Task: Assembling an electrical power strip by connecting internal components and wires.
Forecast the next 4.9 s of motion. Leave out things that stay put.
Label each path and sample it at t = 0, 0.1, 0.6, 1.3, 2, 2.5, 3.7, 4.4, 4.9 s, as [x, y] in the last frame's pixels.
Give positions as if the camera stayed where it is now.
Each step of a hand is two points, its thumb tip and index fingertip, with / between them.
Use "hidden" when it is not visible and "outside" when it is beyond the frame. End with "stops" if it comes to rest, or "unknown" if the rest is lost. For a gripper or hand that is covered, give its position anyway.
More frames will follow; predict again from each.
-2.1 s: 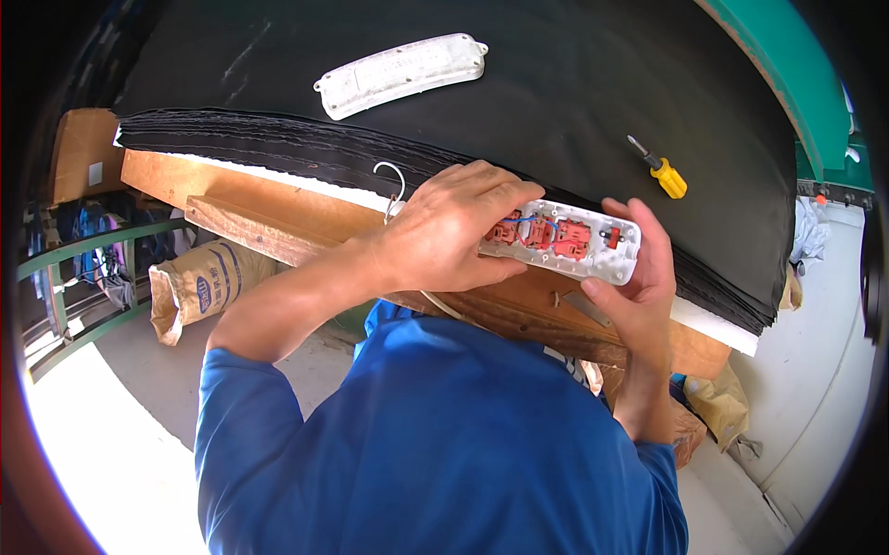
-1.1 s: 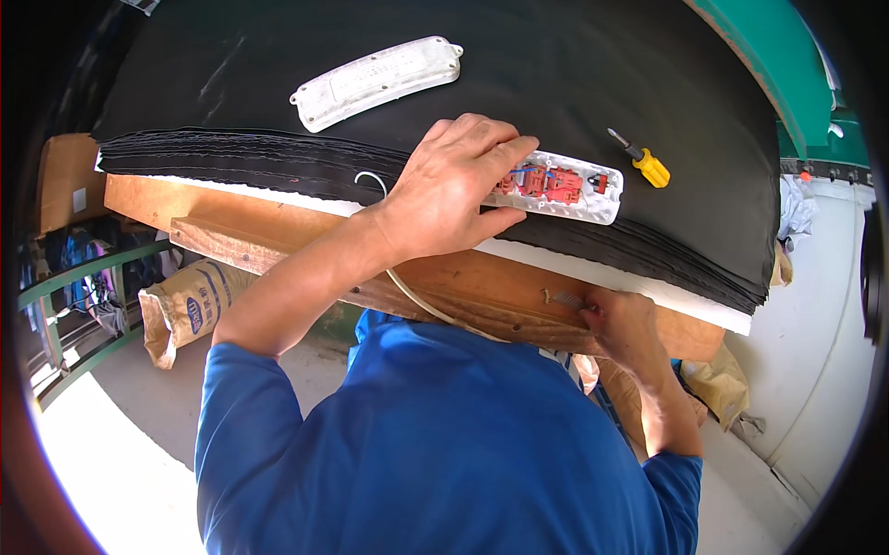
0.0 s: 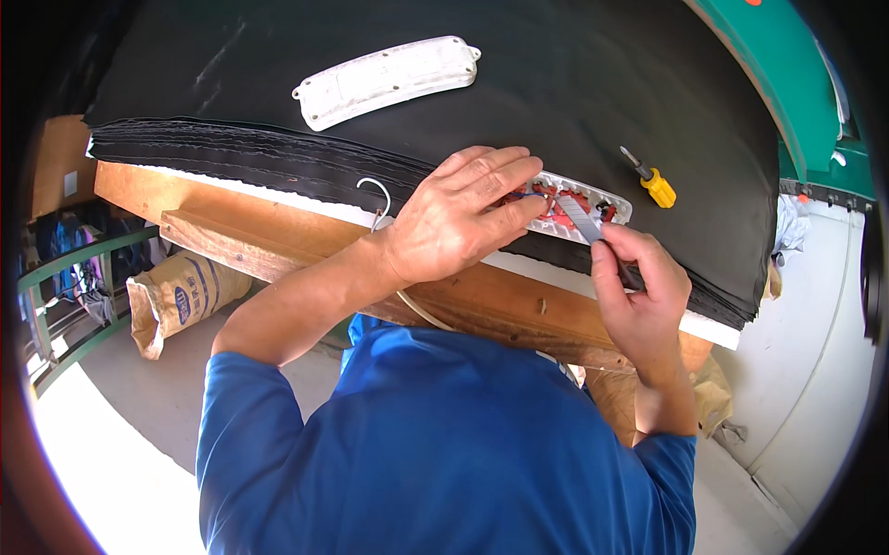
silver utility knife blade: [590, 232] [592, 225] [571, 231] [558, 226] [576, 236] [570, 244] [572, 236] [563, 234] [547, 234]
left hand: [513, 228]/[539, 203] [513, 230]/[534, 200] [515, 234]/[532, 194] [519, 237]/[536, 184] [520, 238]/[542, 183] [535, 203]/[547, 190] [518, 174]/[516, 170] [506, 155]/[499, 174] [510, 178]/[515, 175]
right hand: [599, 246]/[608, 227] [601, 245]/[610, 229] [571, 256]/[582, 227] [556, 236]/[567, 213] [568, 254]/[579, 226] [558, 256]/[571, 228] [556, 250]/[569, 225] [550, 251]/[562, 232] [545, 235]/[550, 224]

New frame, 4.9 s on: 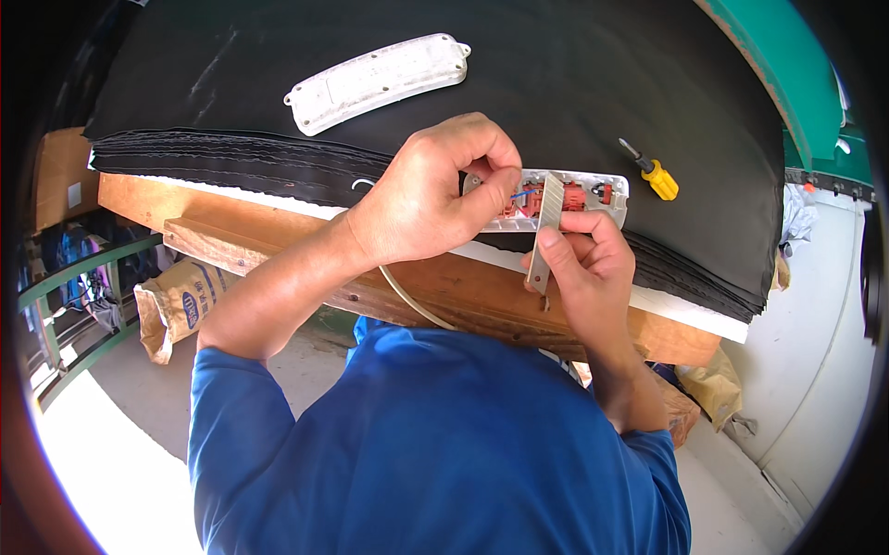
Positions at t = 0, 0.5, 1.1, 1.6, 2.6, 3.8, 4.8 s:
silver utility knife blade: [545, 232] [585, 221] [570, 227] [569, 210] stops
left hand: [506, 176]/[511, 172] [523, 194]/[538, 180] [522, 207]/[533, 195] [517, 175]/[523, 170] [520, 190]/[523, 175] [512, 177]/[516, 173] [523, 204]/[520, 197]
right hand: [544, 232]/[550, 221] [579, 231]/[585, 209] [568, 226]/[575, 206] stops

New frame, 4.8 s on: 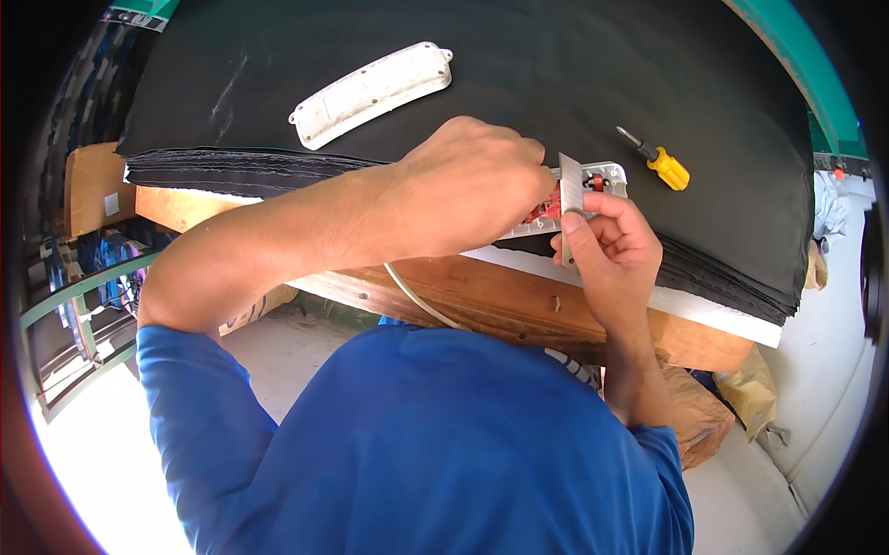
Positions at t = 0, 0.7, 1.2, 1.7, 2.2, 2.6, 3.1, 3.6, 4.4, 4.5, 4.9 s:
open white power strip with red internals: [545, 201] [551, 201] [544, 205] [544, 204] [537, 206] [536, 207] [531, 207] [519, 212] [510, 214] [510, 215] [528, 209]
left hand: [517, 202]/[513, 194] [519, 208]/[517, 196] [512, 201]/[516, 192] [509, 203]/[520, 200] [509, 199]/[529, 198] [505, 194]/[520, 201] [468, 204]/[470, 192] [461, 220]/[466, 214] [466, 218]/[473, 209] [467, 218]/[473, 211] [462, 199]/[458, 192]
right hand: [565, 220]/[569, 197] [561, 219]/[565, 199] [561, 218]/[565, 196] [561, 218]/[565, 195] [562, 216]/[568, 194] [562, 216]/[568, 195] [570, 215]/[576, 194] [575, 210]/[581, 193] [587, 207]/[592, 190] stops

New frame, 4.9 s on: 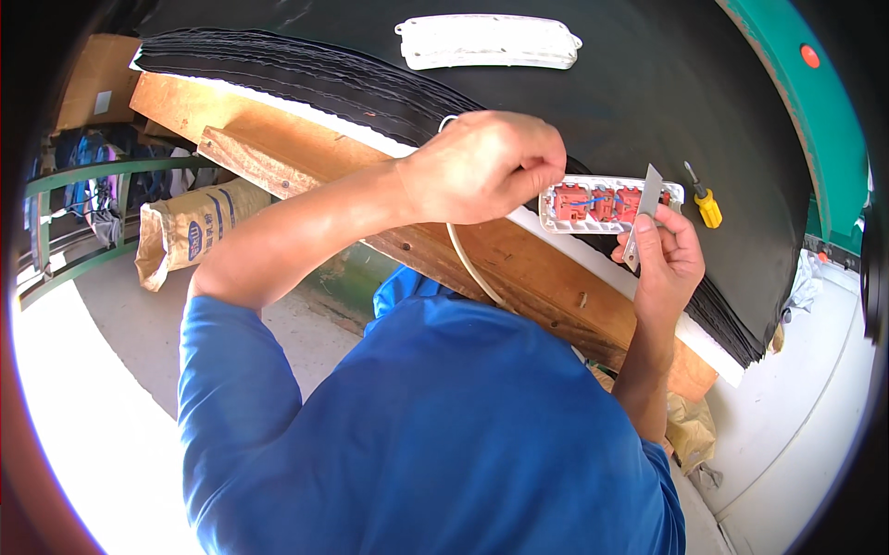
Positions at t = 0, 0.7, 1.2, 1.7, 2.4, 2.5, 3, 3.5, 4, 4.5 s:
silver utility knife blade: [643, 216] [651, 246] [619, 319] hidden hidden hidden [616, 315] stops
left hand: [550, 175]/[546, 167] [549, 235]/[595, 175] [548, 229]/[584, 157] [545, 227]/[583, 162] [550, 228]/[587, 164] stops
right hand: [643, 219]/[647, 205] [646, 258]/[647, 240] [621, 328]/[624, 321] [588, 265]/[599, 236] [583, 229]/[587, 210] [586, 229]/[588, 209] [596, 230]/[589, 211] [596, 228]/[598, 218] [589, 224]/[591, 214] [589, 220]/[593, 205]

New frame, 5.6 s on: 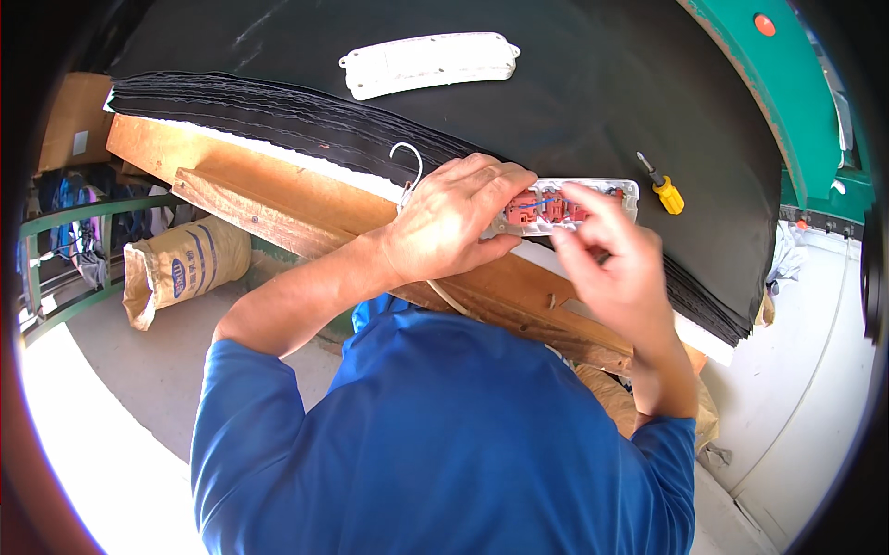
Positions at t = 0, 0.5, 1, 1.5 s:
right hand: [561, 231]/[570, 195] [543, 262]/[544, 229] [625, 233]/[641, 207] [617, 232]/[633, 206]

